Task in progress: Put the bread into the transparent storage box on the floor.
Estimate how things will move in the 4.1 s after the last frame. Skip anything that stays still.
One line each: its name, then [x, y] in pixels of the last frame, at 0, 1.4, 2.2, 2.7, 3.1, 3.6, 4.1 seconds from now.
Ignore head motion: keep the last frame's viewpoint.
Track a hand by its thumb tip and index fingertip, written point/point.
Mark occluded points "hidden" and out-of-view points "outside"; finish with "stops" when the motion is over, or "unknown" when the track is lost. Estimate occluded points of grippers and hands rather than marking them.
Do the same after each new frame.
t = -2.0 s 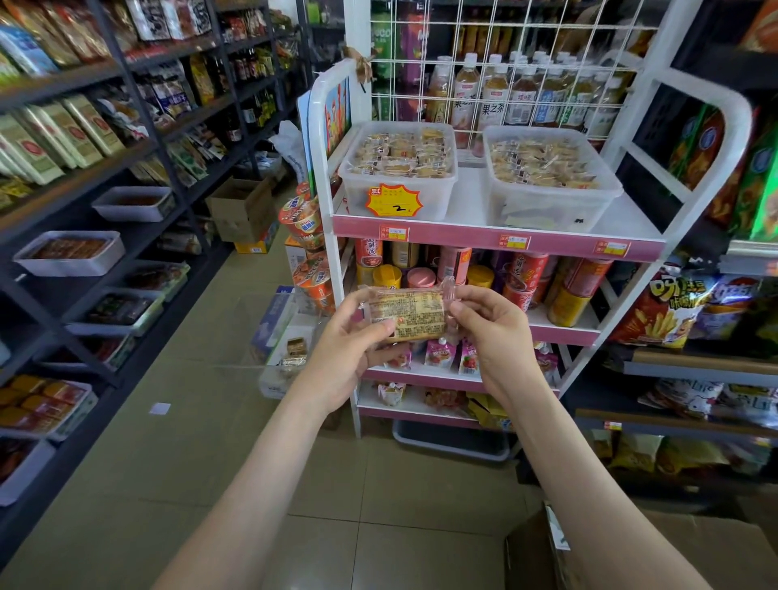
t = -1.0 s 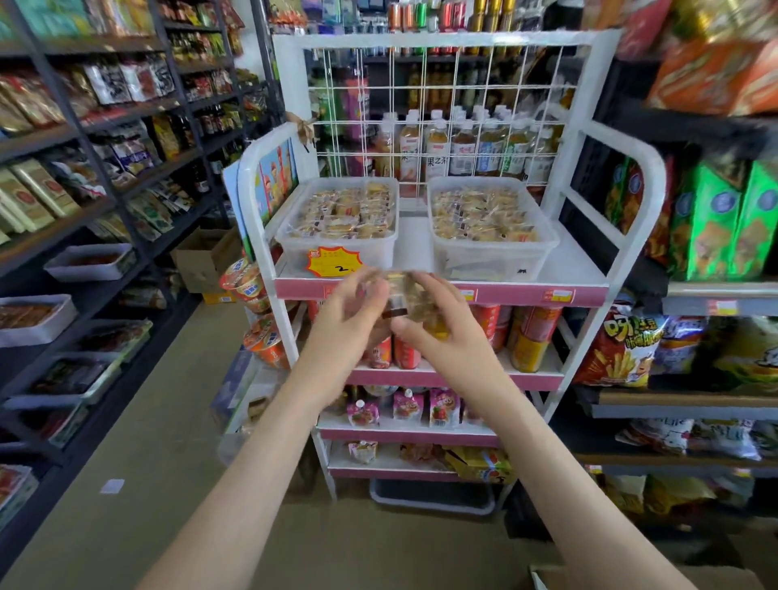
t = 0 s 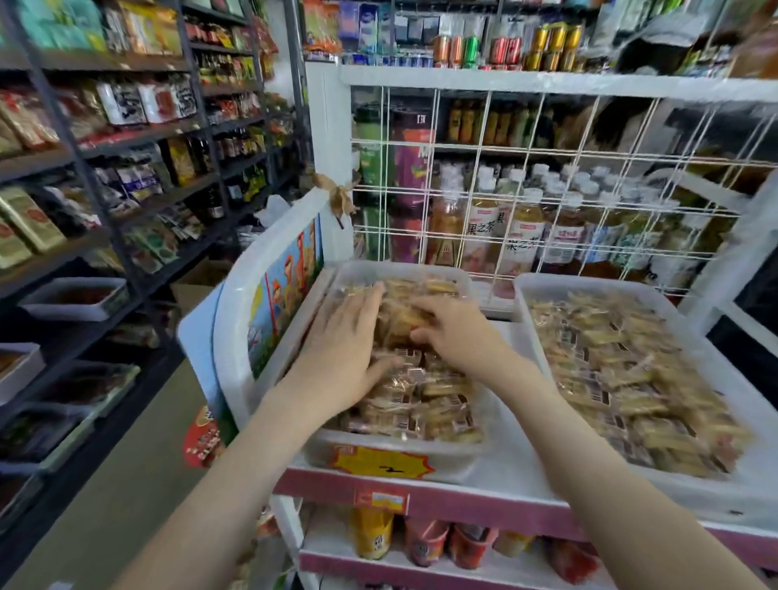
wrapped bread slice pack with brown label: hidden [404, 296] outside outside outside outside outside
left hand: [404, 350]/[378, 270] [411, 372]/[392, 324] outside outside outside outside outside
right hand: [412, 329]/[405, 299] [414, 277]/[410, 269] outside outside outside outside outside

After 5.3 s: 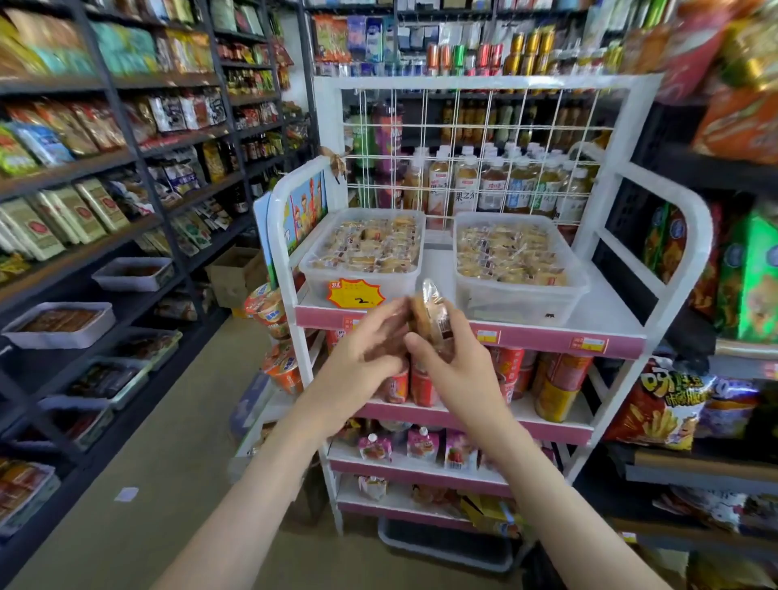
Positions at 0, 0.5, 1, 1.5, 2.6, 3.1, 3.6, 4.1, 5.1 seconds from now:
wrapped bread slice pack with brown label: [432, 316] [384, 197] [379, 230] hidden hidden hidden hidden hidden hidden
wrapped bread slice pack with brown label: hidden hidden hidden [376, 221] [394, 289] [393, 449] [356, 456] [336, 458] [398, 389]
left hand: [398, 360]/[414, 301] [348, 237]/[349, 218] [379, 248]/[362, 219] [380, 250]/[376, 234] [372, 299]/[376, 293] [354, 463]/[349, 465] [321, 465]/[316, 454] [346, 474]/[345, 444] [387, 392]/[390, 368]
right hand: [408, 333]/[418, 303] [391, 201]/[390, 189] [386, 245]/[381, 244] [377, 228]/[379, 228] [418, 282]/[409, 283] [437, 441]/[428, 451] [400, 450]/[391, 460] [363, 471]/[358, 436] [446, 389]/[436, 375]

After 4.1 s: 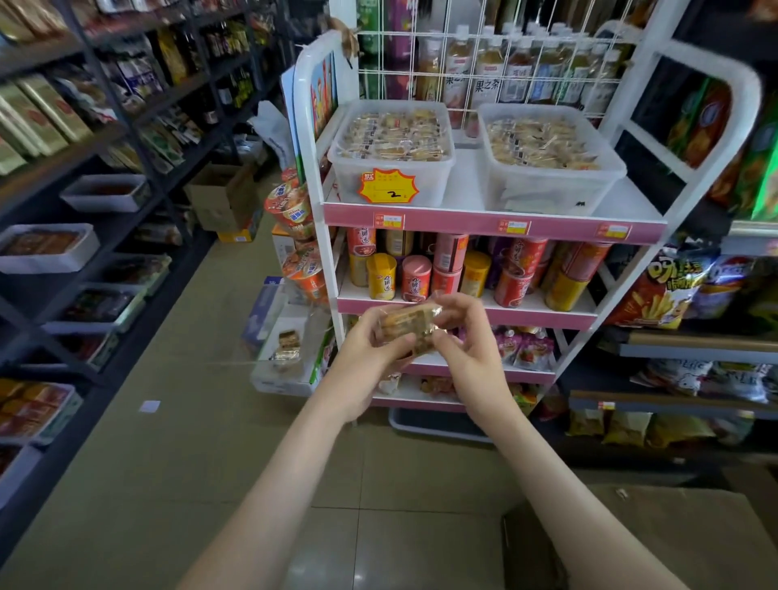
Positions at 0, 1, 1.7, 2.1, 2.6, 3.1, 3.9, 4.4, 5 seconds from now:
wrapped bread slice pack with brown label: [407, 324] [460, 263] [433, 66] [405, 100] [399, 121] hidden hidden hidden hidden
wrapped bread slice pack with brown label: hidden hidden hidden hidden hidden [394, 116] [409, 82] [424, 161] [420, 267]
left hand: [417, 337]/[411, 314] [453, 264]/[456, 240] [404, 97]/[391, 61] [417, 124]/[395, 81] [412, 131]/[397, 97] [412, 135]/[396, 118] [410, 103]/[402, 108] [403, 166]/[398, 168] [397, 276]/[394, 273]
right hand: [434, 333]/[430, 301] [502, 262]/[494, 250] [436, 69]/[437, 55] [400, 100]/[397, 92] [398, 131]/[392, 129] [396, 112]/[391, 115] [415, 65]/[415, 68] [455, 140]/[440, 149] [451, 251]/[439, 254]

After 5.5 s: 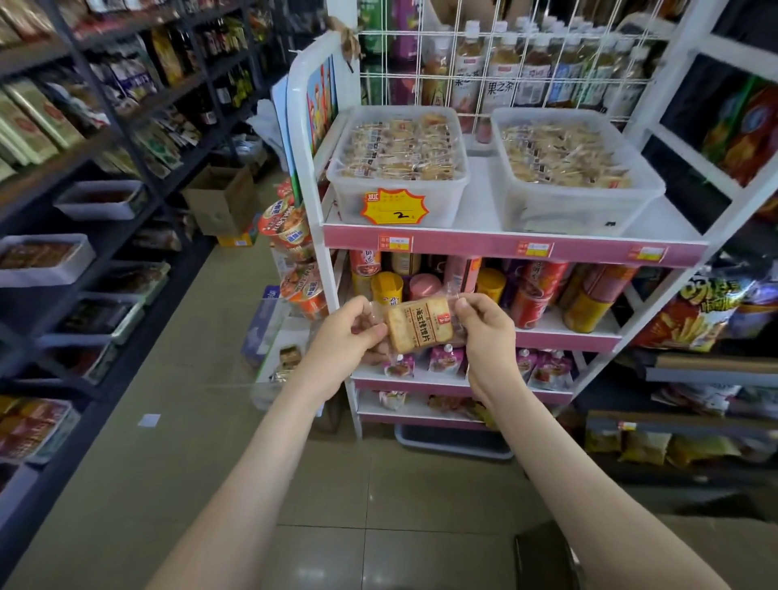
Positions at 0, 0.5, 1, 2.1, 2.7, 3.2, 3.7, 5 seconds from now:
wrapped bread slice pack with brown label: [421, 325] [415, 318] [396, 300] [447, 93] [408, 107] [410, 103] [403, 119] [401, 132]
left hand: [380, 330]/[378, 329] [370, 326]/[374, 314] [401, 282]/[413, 273] [403, 124]/[386, 96] [402, 140]/[382, 135] [403, 141]/[383, 143] [403, 141]/[383, 138] [401, 149]/[380, 136]
right hand: [460, 303]/[446, 303] [454, 298]/[440, 303] [423, 289]/[412, 265] [443, 93]/[450, 84] [407, 109]/[403, 94] [413, 88]/[414, 87] [405, 119]/[399, 123] [403, 124]/[394, 117]

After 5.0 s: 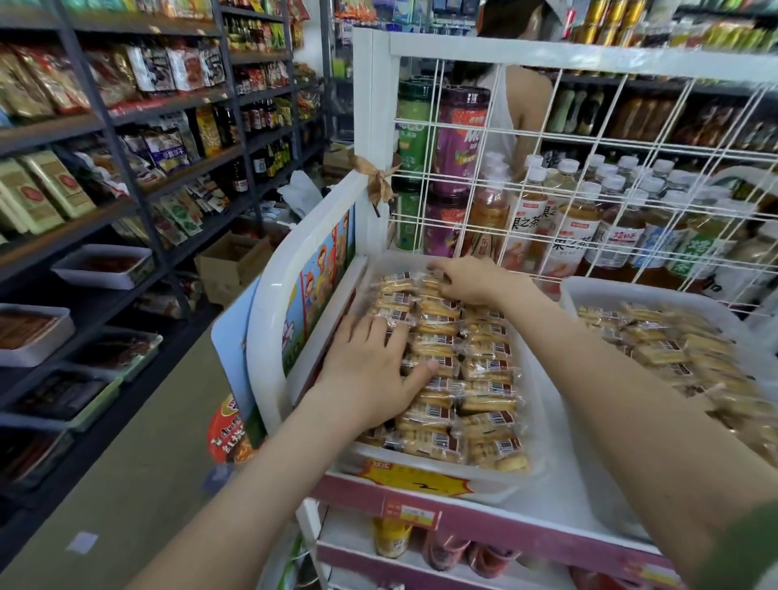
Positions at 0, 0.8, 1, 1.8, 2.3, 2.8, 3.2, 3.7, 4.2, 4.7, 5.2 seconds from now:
wrapped bread slice pack with brown label: hidden [440, 276] [437, 279] [440, 244] [469, 253] outside outside outside outside outside outside
left hand: [435, 356]/[406, 315] [456, 319]/[434, 285] [456, 320]/[434, 286] [456, 323]/[435, 289] [453, 266]/[451, 283] outside outside outside outside outside outside
right hand: [439, 282]/[427, 267] [443, 272]/[452, 273] [441, 277]/[445, 274] [443, 234]/[454, 235] [491, 243]/[487, 247] outside outside outside outside outside outside

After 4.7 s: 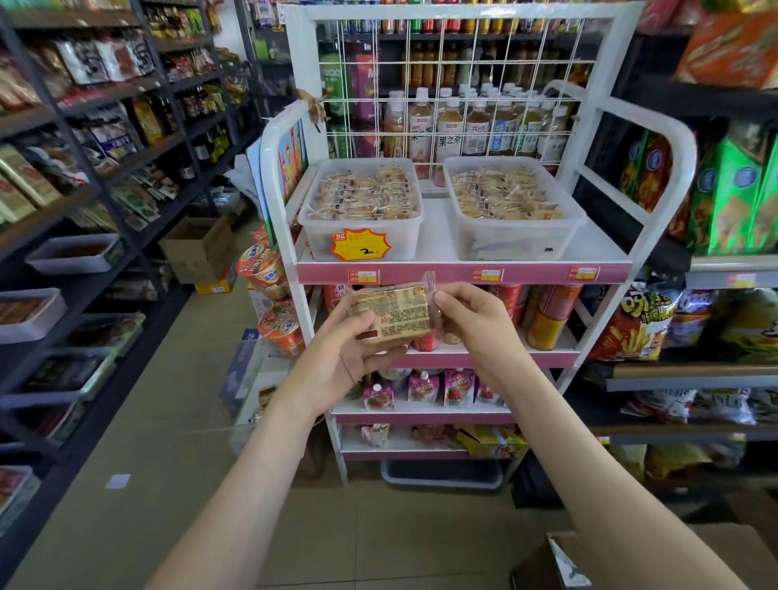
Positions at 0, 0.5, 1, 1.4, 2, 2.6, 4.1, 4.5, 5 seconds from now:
wrapped bread slice pack with brown label: [394, 313] [430, 272] [398, 119] [366, 133] [368, 178] [370, 167] hidden hidden hidden
wrapped bread slice pack with pale green label: hidden hidden hidden hidden hidden hidden [412, 188] [402, 213] [395, 235]
left hand: [382, 314]/[387, 293] [412, 262]/[411, 248] [370, 109]/[367, 97] [373, 173]/[352, 153] [378, 190]/[354, 162] [383, 188]/[370, 171] [376, 235]/[364, 229] [365, 216]/[377, 214] [364, 239]/[366, 233]
right hand: [437, 297]/[427, 304] [456, 257]/[449, 258] [399, 130]/[399, 113] [373, 134]/[375, 123] [369, 172]/[374, 179] [391, 170]/[383, 157] [442, 163]/[432, 156] [444, 198]/[438, 201] [433, 229]/[425, 229]

